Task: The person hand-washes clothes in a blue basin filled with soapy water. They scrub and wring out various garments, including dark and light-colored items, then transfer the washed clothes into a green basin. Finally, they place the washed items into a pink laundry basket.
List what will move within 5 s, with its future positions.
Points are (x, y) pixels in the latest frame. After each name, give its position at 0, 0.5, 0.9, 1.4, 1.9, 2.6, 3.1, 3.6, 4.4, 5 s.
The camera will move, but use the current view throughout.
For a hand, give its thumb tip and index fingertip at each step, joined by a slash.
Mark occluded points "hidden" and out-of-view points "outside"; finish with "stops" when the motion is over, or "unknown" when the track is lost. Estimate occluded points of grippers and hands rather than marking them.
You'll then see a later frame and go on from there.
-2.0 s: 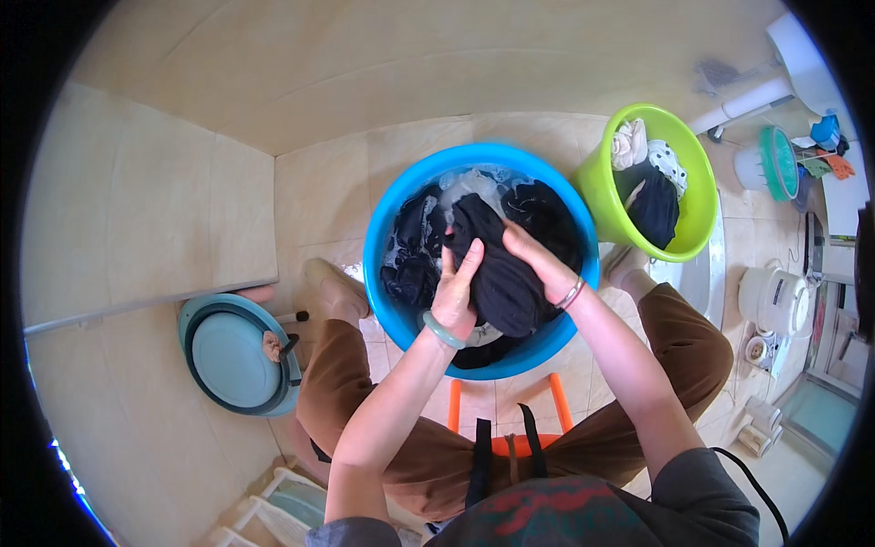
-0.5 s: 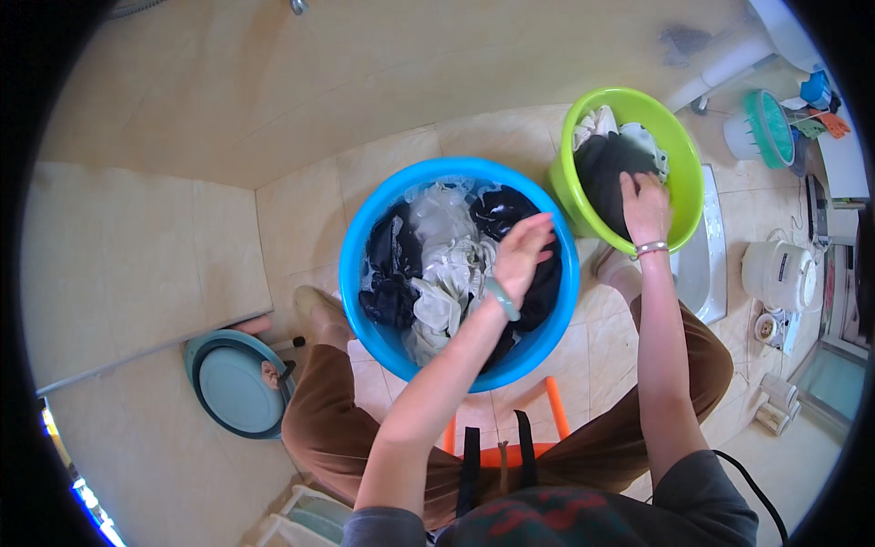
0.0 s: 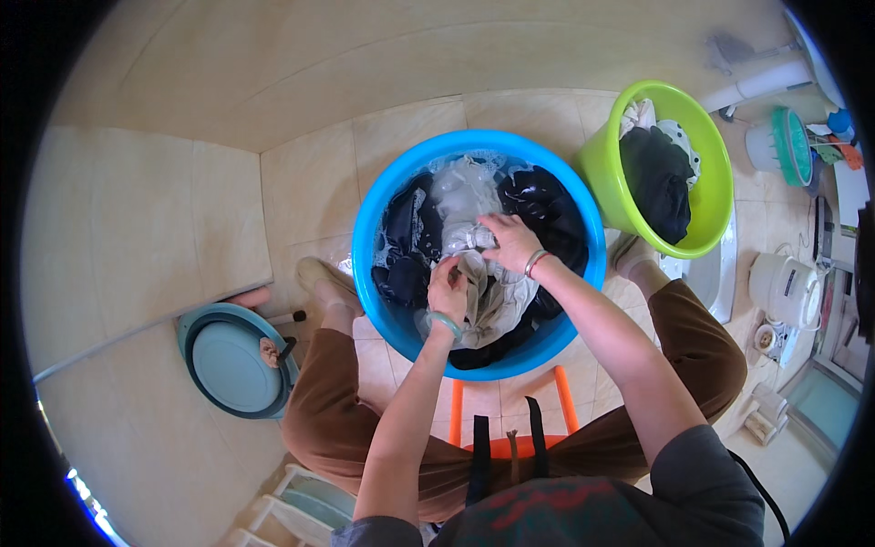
navy garment with blue trim: (409, 243) (409, 243) (414, 237) (418, 228) (379, 244) (453, 216) (456, 210) (447, 207) (467, 234) (442, 232)
light grey drawstring pants: (481, 267) (481, 262) (489, 272) (485, 283) (488, 299) stops
left hand: (462, 275)/(454, 257) (470, 297)/(471, 294) (435, 275)/(429, 251) (418, 248)/(409, 247) (268, 253)/(289, 223) (393, 243)/(382, 230) (444, 244)/(440, 212) (425, 210)/(430, 203) (438, 245)/(452, 231) (438, 242)/(423, 233)
right hand: (485, 251)/(482, 217) (496, 256)/(498, 242) (513, 292)/(525, 284) (508, 334)/(518, 327) (456, 259)/(448, 211) (496, 215)/(480, 201) (472, 229)/(463, 206) (454, 208)/(452, 192) (416, 257)/(431, 259) (459, 237)/(446, 205)

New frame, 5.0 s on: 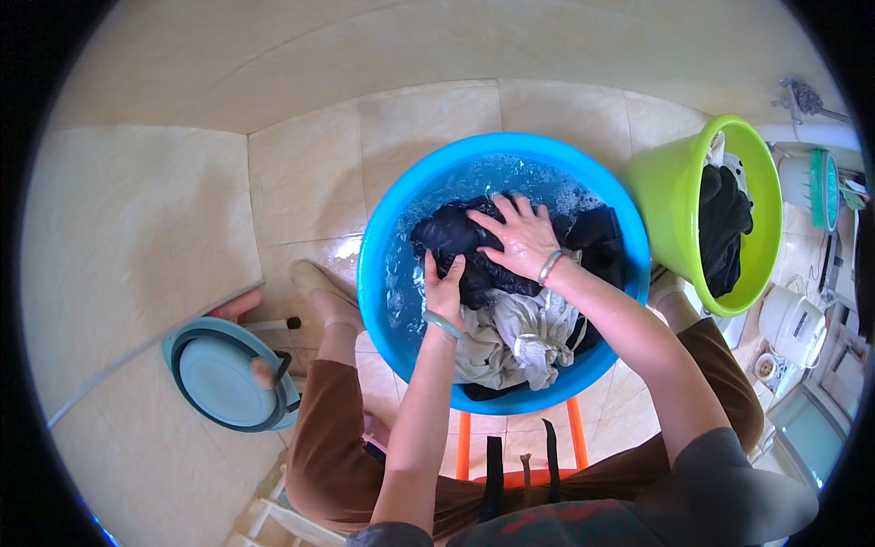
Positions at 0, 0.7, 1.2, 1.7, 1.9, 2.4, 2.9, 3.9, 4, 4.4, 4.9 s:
navy garment with blue trim: (468, 243) (469, 280) (472, 275) (486, 243) (470, 225) (460, 226) (496, 295) (522, 284) (521, 277) (526, 263) (528, 270)
left hand: (462, 256)/(442, 239) (415, 233)/(462, 214) (436, 261)/(471, 242) (436, 253)/(431, 242) (469, 251)/(436, 233) (438, 235)/(458, 218) (442, 286)/(484, 268) (463, 268)/(442, 246) (466, 273)/(440, 246) (501, 293)/(490, 259) (496, 298)/(485, 283)
right hand: (486, 251)/(475, 213) (470, 377)/(463, 366) (434, 325)/(456, 325) (500, 219)/(506, 181) (498, 241)/(494, 199) (492, 262)/(486, 242) (460, 382)/(454, 377) (576, 243)/(567, 243) (580, 248)/(574, 245) (555, 309)/(570, 280) (551, 320)/(559, 270)

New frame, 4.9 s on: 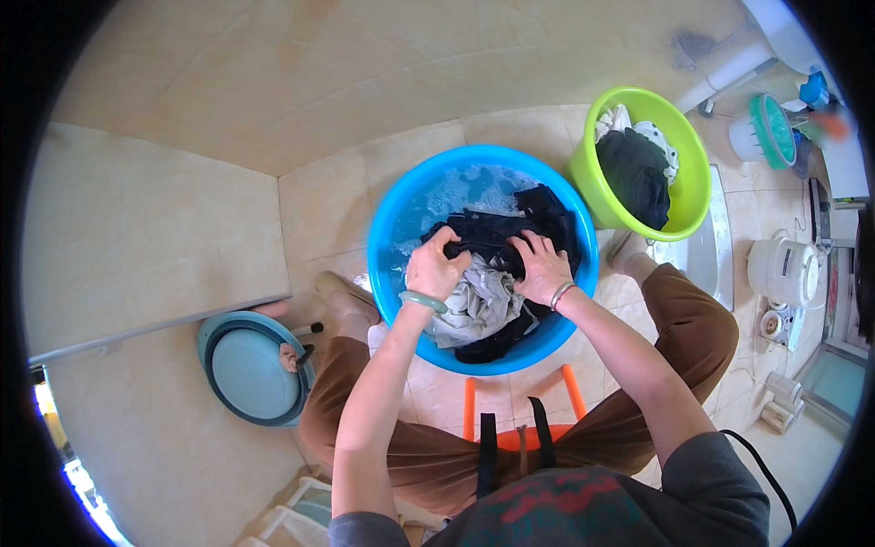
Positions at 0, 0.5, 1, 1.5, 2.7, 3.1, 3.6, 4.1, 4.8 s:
navy garment with blue trim: (487, 237) (452, 216) (456, 221) (462, 225) (471, 192) (487, 237) (503, 266) (491, 261) (501, 289)
left hand: (463, 254)/(453, 245) (394, 217)/(377, 212) (441, 257)/(448, 220) (455, 267)/(457, 243) (421, 209)/(455, 178) (451, 243)/(500, 237) (470, 247)/(509, 245) (473, 273)/(500, 252) (466, 302)/(532, 286)
right hand: (518, 282)/(515, 239) (522, 195)/(503, 158) (478, 251)/(465, 216) (482, 252)/(477, 229) (482, 214)/(479, 158) (518, 267)/(490, 242) (534, 249)/(503, 218) (554, 229)/(534, 233) (502, 249)/(462, 249)

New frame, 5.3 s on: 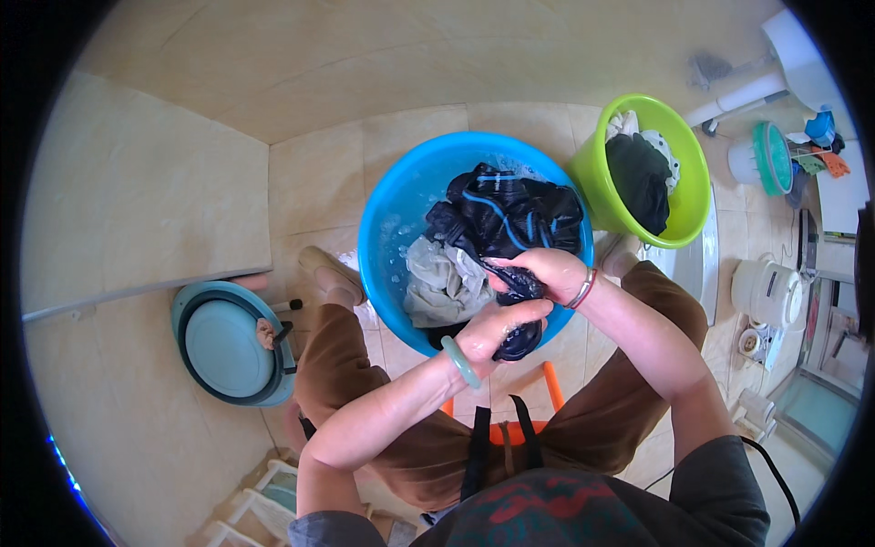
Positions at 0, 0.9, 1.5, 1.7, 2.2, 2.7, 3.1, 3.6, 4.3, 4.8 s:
navy garment with blue trim: (506, 246) (507, 245) (514, 245) (489, 244) (518, 264) (518, 277) (525, 284) (514, 288) (504, 281) (507, 251)
left hand: (543, 305)/(542, 312) (526, 287)/(516, 272) (530, 254)/(519, 247) (476, 222)/(497, 226) (488, 228)/(533, 260) (508, 257)/(521, 257) (504, 259)/(537, 267) (547, 303)/(534, 277) (525, 281)/(510, 270) (481, 222)/(509, 222)
right hand: (490, 256)/(490, 280) (480, 260)/(491, 266) (498, 278)/(499, 268) (493, 299)/(500, 261) (572, 196)/(516, 168) (527, 243)/(505, 208) (544, 235)/(525, 207) (485, 258)/(487, 254) (476, 231)/(481, 238) (527, 242)/(525, 199)

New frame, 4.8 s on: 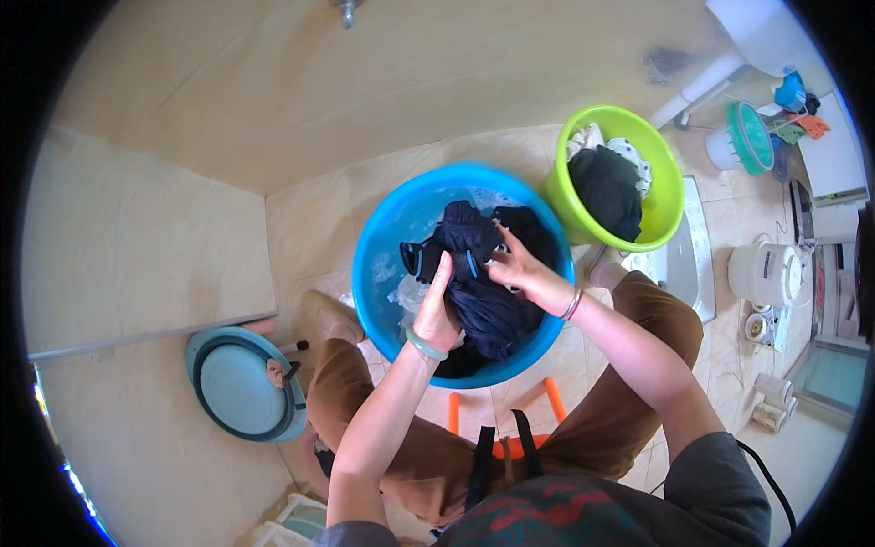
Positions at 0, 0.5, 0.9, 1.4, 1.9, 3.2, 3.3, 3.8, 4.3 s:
navy garment with blue trim: (479, 278) (621, 162) (643, 175) stops
light grey drawstring pants: (414, 291) (414, 291) (414, 291) (459, 266) (444, 288) (434, 269) (435, 270) (423, 235) (389, 332)
left hand: (448, 255)/(477, 252) (625, 180)/(601, 157) (595, 252)/(590, 230) (470, 315)/(444, 266) (433, 303)/(428, 282) (435, 263)/(429, 264) (432, 264)/(426, 268) (414, 253)/(413, 241) (411, 215)/(412, 215)
right hand: (492, 268)/(493, 227) (619, 179)/(631, 148) (641, 188)/(662, 172) (500, 261)/(484, 236) (479, 265)/(479, 250) (450, 245)/(463, 241) (449, 238)/(462, 236) (472, 228)/(463, 218) (431, 274)/(418, 190)

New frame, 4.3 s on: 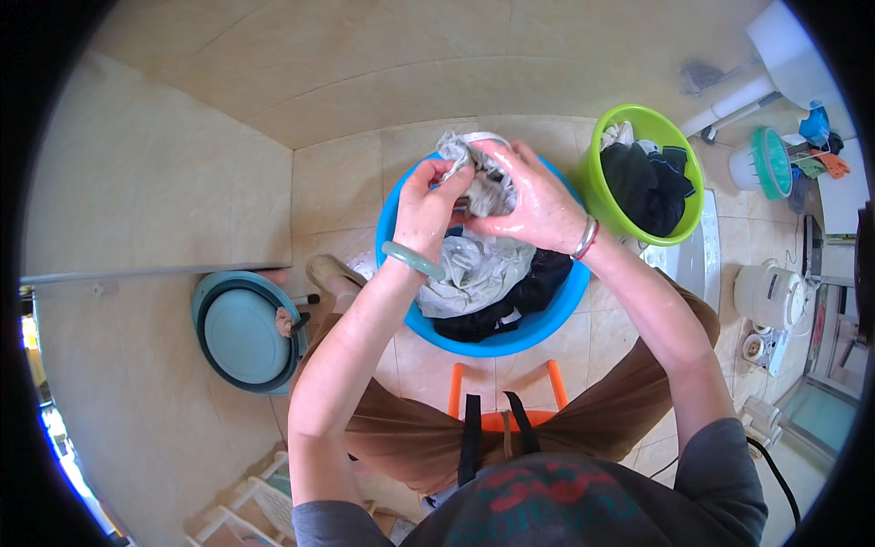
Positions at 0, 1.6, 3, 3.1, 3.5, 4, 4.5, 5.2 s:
light grey drawstring pants: (476, 235) (424, 233) (462, 218) (456, 214) (359, 206) (449, 220) (463, 208) (462, 206)
left hand: (464, 167)/(464, 169) (454, 251)/(432, 221) (479, 271)/(476, 247) (475, 273)/(469, 248) (453, 258)/(444, 255) (458, 236)/(454, 249) (482, 243)/(475, 229) (478, 254)/(478, 249)
right hand: (476, 225)/(476, 144) (512, 188)/(497, 167) (491, 238)/(497, 233) (494, 224)/(501, 220) (541, 160)/(533, 159) (532, 219)/(534, 208) (480, 257)/(507, 220) (504, 249)/(496, 223)

